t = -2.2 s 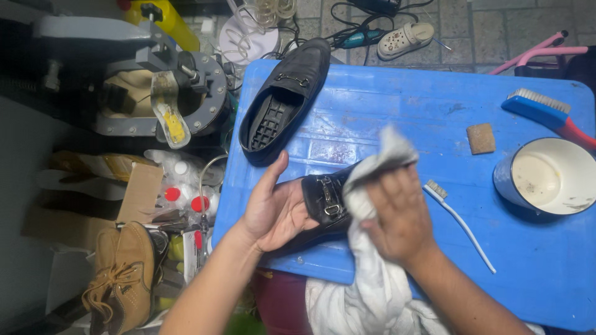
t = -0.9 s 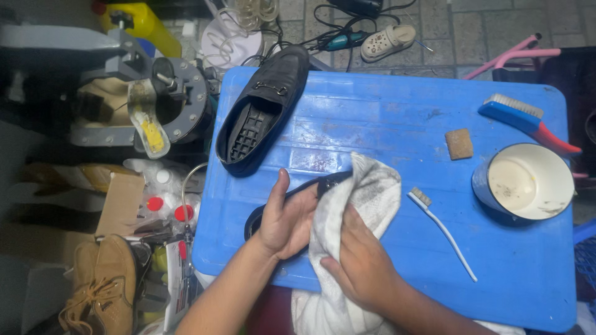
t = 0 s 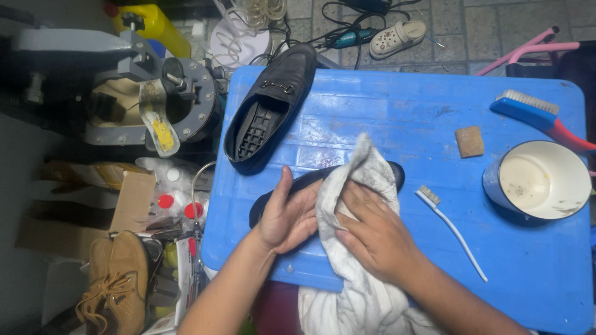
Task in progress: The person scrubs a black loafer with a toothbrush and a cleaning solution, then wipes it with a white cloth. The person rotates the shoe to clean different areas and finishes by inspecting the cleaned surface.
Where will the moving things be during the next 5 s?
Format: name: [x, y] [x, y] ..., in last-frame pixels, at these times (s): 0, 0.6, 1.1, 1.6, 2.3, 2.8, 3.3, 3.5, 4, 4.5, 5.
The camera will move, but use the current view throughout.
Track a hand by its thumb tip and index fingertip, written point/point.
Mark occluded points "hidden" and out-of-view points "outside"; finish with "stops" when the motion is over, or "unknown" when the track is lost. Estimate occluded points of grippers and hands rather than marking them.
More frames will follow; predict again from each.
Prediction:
black leather loafer with metal buckle: [315, 181] [334, 178] [332, 208] [327, 210] [334, 205] [340, 193] [341, 194] [341, 195] [340, 181] [340, 181] [341, 193]
stained white cloth: [359, 251] [344, 260] [380, 254] [374, 251] [369, 259] [379, 269] [377, 263] [377, 263] [374, 264] [378, 264] [382, 265]
left hand: [280, 166]/[344, 175] [282, 160]/[357, 169] [343, 291]/[360, 208] [347, 297]/[360, 212] [359, 267]/[364, 210] [340, 191]/[346, 178] [335, 186]/[332, 173] [332, 189]/[331, 182] [357, 195]/[340, 190] [354, 194]/[344, 195] [343, 200]/[337, 172]
right hand: [338, 237]/[330, 211] [343, 247]/[332, 225] [390, 199]/[405, 160] [376, 212]/[383, 168] [356, 230]/[385, 187] [391, 215]/[412, 187] [384, 220]/[367, 184] [383, 224]/[365, 189] [380, 221]/[377, 180] [383, 228]/[364, 185] [378, 227]/[355, 191]

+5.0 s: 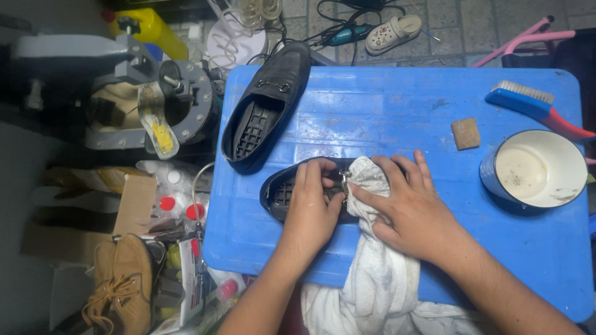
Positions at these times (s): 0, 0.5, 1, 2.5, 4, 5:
stained white cloth: [380, 261] [378, 260] [379, 259] [377, 254] [383, 269] [379, 275]
left hand: [341, 196]/[335, 168] [329, 191]/[328, 165] [327, 195]/[332, 166] [326, 191]/[328, 159] [339, 200]/[341, 190] [342, 191]/[336, 187]
right hand: [376, 222]/[353, 187] [366, 219]/[352, 180] [378, 219]/[356, 192] [391, 222]/[392, 176] [381, 225]/[352, 188] [359, 223]/[361, 207]

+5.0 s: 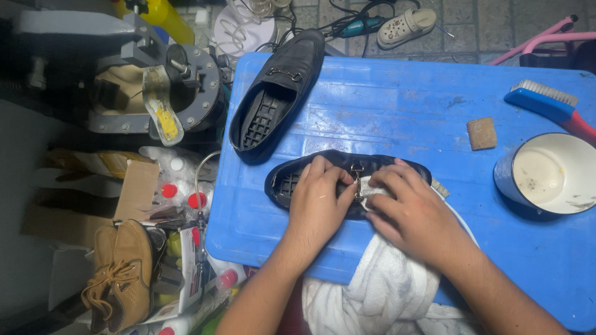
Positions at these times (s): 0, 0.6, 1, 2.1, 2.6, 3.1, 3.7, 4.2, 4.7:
black leather loafer with metal buckle: [347, 185] [341, 181] [339, 181] [349, 179] [344, 183] [349, 180] [369, 197] [338, 182] [333, 182]
stained white cloth: [389, 274] [388, 266] [386, 262] [391, 266] [395, 262] [405, 247] [457, 264] [445, 237] [400, 257]
left hand: [352, 186]/[346, 182] [339, 193]/[331, 184] [339, 180]/[325, 171] [356, 187]/[353, 161] [335, 173]/[337, 166] [345, 201]/[331, 179] [354, 179]/[356, 167] [294, 117]/[332, 158] [294, 122]/[324, 165]
right hand: [370, 220]/[372, 204] [366, 202]/[360, 191] [358, 194]/[355, 181] [392, 201]/[391, 165] [442, 186]/[453, 173] [470, 180]/[470, 171] outside/[575, 185] [565, 178]/[535, 149] [399, 140]/[404, 104]

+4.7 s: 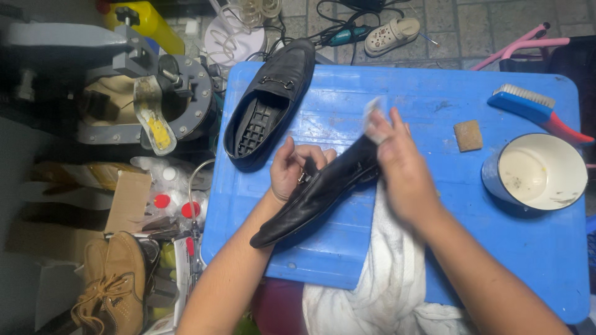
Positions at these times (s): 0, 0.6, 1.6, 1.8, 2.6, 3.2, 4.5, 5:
black leather loafer with metal buckle: [326, 190] [330, 178] [331, 194] [331, 195] [330, 200] stops
stained white cloth: [393, 261] [369, 237] [378, 255] [378, 255] [372, 259] [370, 262] stops
left hand: [287, 134]/[317, 174] [286, 137]/[323, 174] [325, 165]/[332, 183] [332, 178]/[337, 180] [334, 186]/[332, 182] [336, 188]/[332, 183] stops
right hand: [387, 149]/[390, 115] [330, 250]/[312, 208] [372, 194]/[370, 165] [364, 197]/[367, 174] [363, 211]/[359, 199] [362, 221]/[360, 215] stops

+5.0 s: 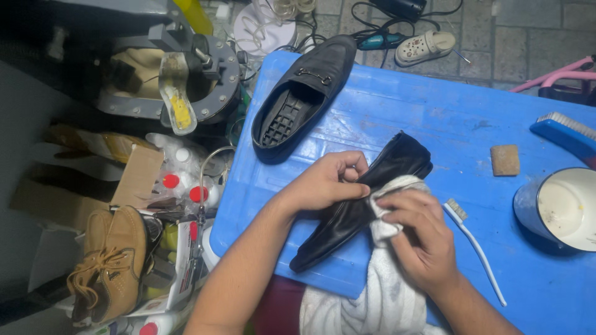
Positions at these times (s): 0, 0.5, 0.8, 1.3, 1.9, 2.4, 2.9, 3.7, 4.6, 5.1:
black leather loafer with metal buckle: [358, 204] [361, 206] [361, 205] [366, 206] [369, 208] [372, 211] [373, 211] [368, 206] [327, 197] [351, 230]
stained white cloth: [391, 277] [390, 281] [390, 282] [388, 285] [393, 293] [393, 293] [393, 293] [393, 293] [407, 286] [412, 284]
left hand: [366, 193]/[361, 185] [367, 193]/[364, 186] [368, 192]/[365, 184] [370, 195]/[367, 187] [375, 198]/[372, 190] [381, 200]/[375, 192] [381, 202]/[376, 192] [375, 182]/[371, 185] [342, 224]/[325, 158] [349, 264]/[339, 198]
right hand: [391, 227]/[388, 218] [394, 230]/[391, 222] [396, 233]/[388, 226] [410, 243]/[402, 223] [388, 221]/[389, 213] [393, 225]/[387, 218] [392, 224]/[388, 219] [397, 218]/[396, 185] [457, 210]/[466, 206] [477, 211]/[472, 181]

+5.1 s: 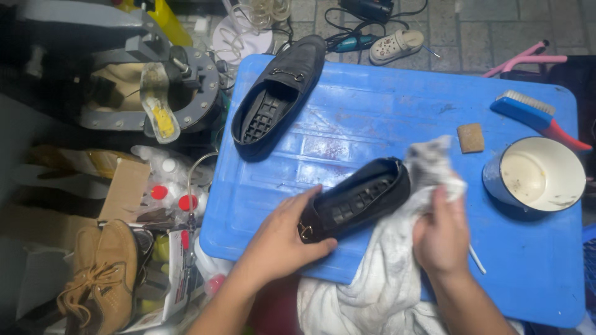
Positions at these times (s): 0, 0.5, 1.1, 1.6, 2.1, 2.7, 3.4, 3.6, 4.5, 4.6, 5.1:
black leather loafer with metal buckle: [331, 214] [331, 220] [326, 223] [329, 177] [342, 175] [334, 156] [353, 155] [356, 186] [345, 198] [342, 197] [328, 231]
stained white cloth: [391, 256] [367, 269] [375, 273] [351, 293] [350, 267] [326, 286] [373, 285] stops
left hand: [332, 246]/[317, 186] [330, 243]/[330, 198] [313, 253]/[324, 191] [309, 185]/[311, 161] [336, 178]/[327, 171] [302, 145]/[317, 155] [349, 181]/[335, 166] [369, 209]/[356, 196] [339, 183]/[367, 183] [340, 187]/[367, 187] [381, 245]/[378, 227]
right hand: [442, 182]/[436, 156] [374, 236]/[387, 198] [399, 207]/[409, 170] [363, 260]/[358, 247] [350, 238]/[357, 199] [327, 289]/[320, 268] [403, 193]/[402, 159] [427, 181]/[412, 167] [394, 159]/[393, 138] [408, 151]/[396, 152] [368, 195]/[384, 168]

